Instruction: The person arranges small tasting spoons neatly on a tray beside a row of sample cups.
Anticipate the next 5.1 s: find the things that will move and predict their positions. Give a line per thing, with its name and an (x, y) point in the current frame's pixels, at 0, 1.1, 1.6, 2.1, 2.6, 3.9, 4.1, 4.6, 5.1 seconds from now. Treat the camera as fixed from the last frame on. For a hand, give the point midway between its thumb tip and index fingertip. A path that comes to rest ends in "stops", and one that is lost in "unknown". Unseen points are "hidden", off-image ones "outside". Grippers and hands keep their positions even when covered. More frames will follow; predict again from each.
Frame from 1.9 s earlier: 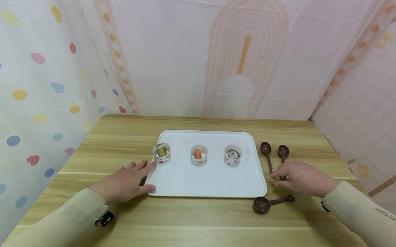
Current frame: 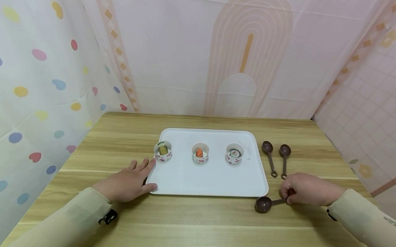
brown plastic spoon: (274, 202) (261, 180) (248, 175) (237, 170) (227, 165) (190, 157) (187, 157) (183, 159) (183, 160)
right hand: (277, 201) (264, 191) (250, 186) (238, 182) (228, 178) (187, 175) (183, 175) (175, 175) (174, 175)

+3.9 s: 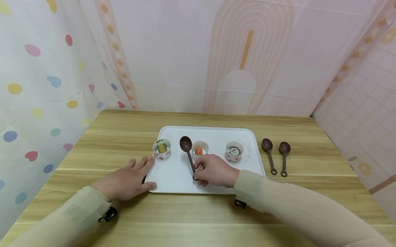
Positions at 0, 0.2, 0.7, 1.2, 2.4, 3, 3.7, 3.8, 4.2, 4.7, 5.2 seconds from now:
brown plastic spoon: (189, 156) (187, 155) (183, 157) stops
right hand: (187, 174) (182, 174) (175, 174) stops

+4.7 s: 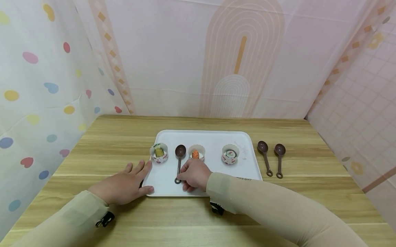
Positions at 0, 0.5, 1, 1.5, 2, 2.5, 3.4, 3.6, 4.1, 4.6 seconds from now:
right hand: (170, 176) (170, 176) (175, 167) (191, 153) (199, 148) unknown

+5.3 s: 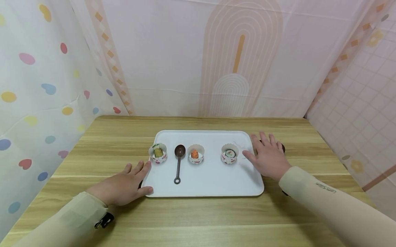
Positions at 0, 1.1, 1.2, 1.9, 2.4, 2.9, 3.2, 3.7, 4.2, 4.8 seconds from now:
right hand: (238, 143) (264, 156) (266, 157) (270, 171) (269, 171) (270, 171) (270, 171) (270, 170) (270, 169) (269, 167)

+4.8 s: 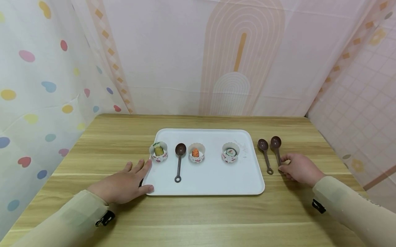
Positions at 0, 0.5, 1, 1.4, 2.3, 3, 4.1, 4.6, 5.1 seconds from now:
brown plastic spoon: (278, 154) (273, 149) (263, 149) (253, 150) (225, 153) (217, 159) (215, 161) stops
right hand: (269, 166) (262, 163) (254, 164) (244, 165) (218, 169) (209, 174) (207, 176) stops

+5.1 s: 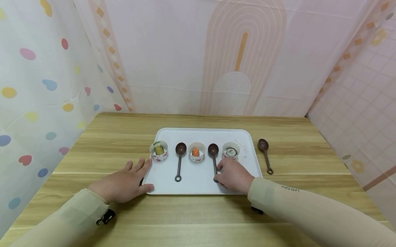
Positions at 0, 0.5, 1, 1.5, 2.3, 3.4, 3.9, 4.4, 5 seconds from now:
right hand: (206, 176) (206, 176) (206, 176) (210, 168) (229, 149) (243, 146) (246, 147) (247, 147) unknown

